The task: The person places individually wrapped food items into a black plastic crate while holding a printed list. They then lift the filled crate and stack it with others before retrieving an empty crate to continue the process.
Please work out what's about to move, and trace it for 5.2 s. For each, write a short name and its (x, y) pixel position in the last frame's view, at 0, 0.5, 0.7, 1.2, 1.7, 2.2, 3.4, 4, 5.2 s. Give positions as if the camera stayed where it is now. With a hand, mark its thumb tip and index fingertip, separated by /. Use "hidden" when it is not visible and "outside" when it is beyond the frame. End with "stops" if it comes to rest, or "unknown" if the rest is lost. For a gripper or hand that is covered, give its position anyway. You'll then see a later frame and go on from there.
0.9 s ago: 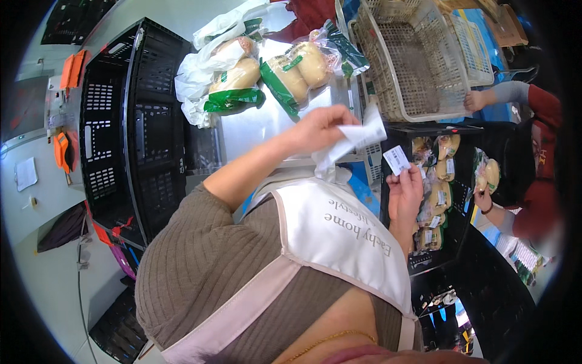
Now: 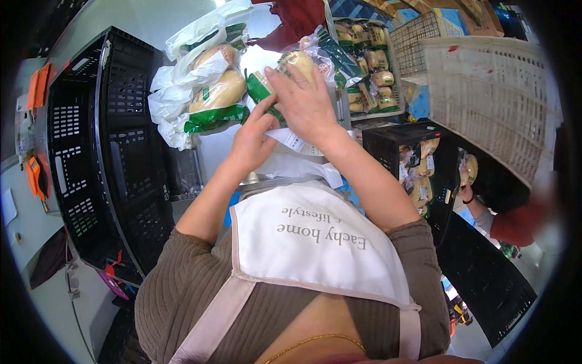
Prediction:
strip of white printed labels: (296, 142) (317, 133) (319, 131) (316, 134) (318, 134) (319, 135) (418, 228) (405, 254) (423, 216)
white printed sticker label: (380, 78) (368, 27) (362, 33) (346, 47) (345, 46) (348, 42) (436, 200) (445, 205) (437, 170)
clear and green bag of potatoes: (298, 67) (297, 74) (297, 75) (296, 79) (298, 79) (297, 80) (325, 96) stops
left hand: (274, 134)/(274, 129) (286, 127)/(285, 121) (291, 123)/(287, 117) (281, 131)/(282, 124) (288, 129)/(286, 123) (291, 129)/(288, 123) (419, 218)/(418, 216) (445, 242)/(433, 244) (420, 210)/(426, 204)
right hand: (281, 100)/(270, 69) (339, 67)/(364, 35) (333, 70)/(357, 41) (336, 79)/(352, 57) (330, 74)/(346, 55) (335, 70)/(355, 52) (429, 209)/(433, 202) (443, 208)/(444, 206) (434, 188)/(433, 178)

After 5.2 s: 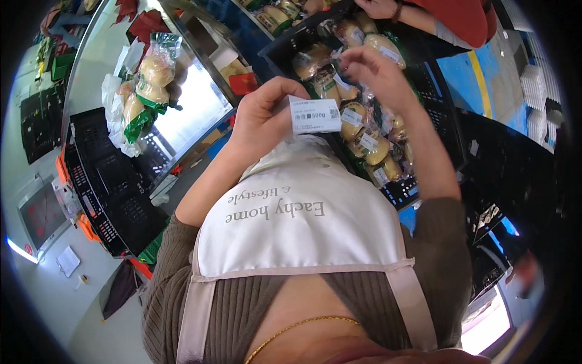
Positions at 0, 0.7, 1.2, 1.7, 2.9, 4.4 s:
strip of white printed labels: (313, 118) (290, 122) (272, 141) (281, 113) (301, 140) (345, 136)
white printed sticker label: hidden (401, 61) (424, 87) (449, 145) (435, 176) (434, 163)
left hand: (297, 111)/(301, 98) (274, 122)/(273, 115) (248, 120)/(243, 114) (264, 103)/(259, 95) (291, 136)/(289, 126) (335, 122)/(343, 111)
right hand: (348, 72)/(344, 60) (409, 62)/(406, 58) (431, 94)/(434, 89) (457, 156)/(460, 152) (448, 175)/(450, 171) (381, 151)/(384, 133)

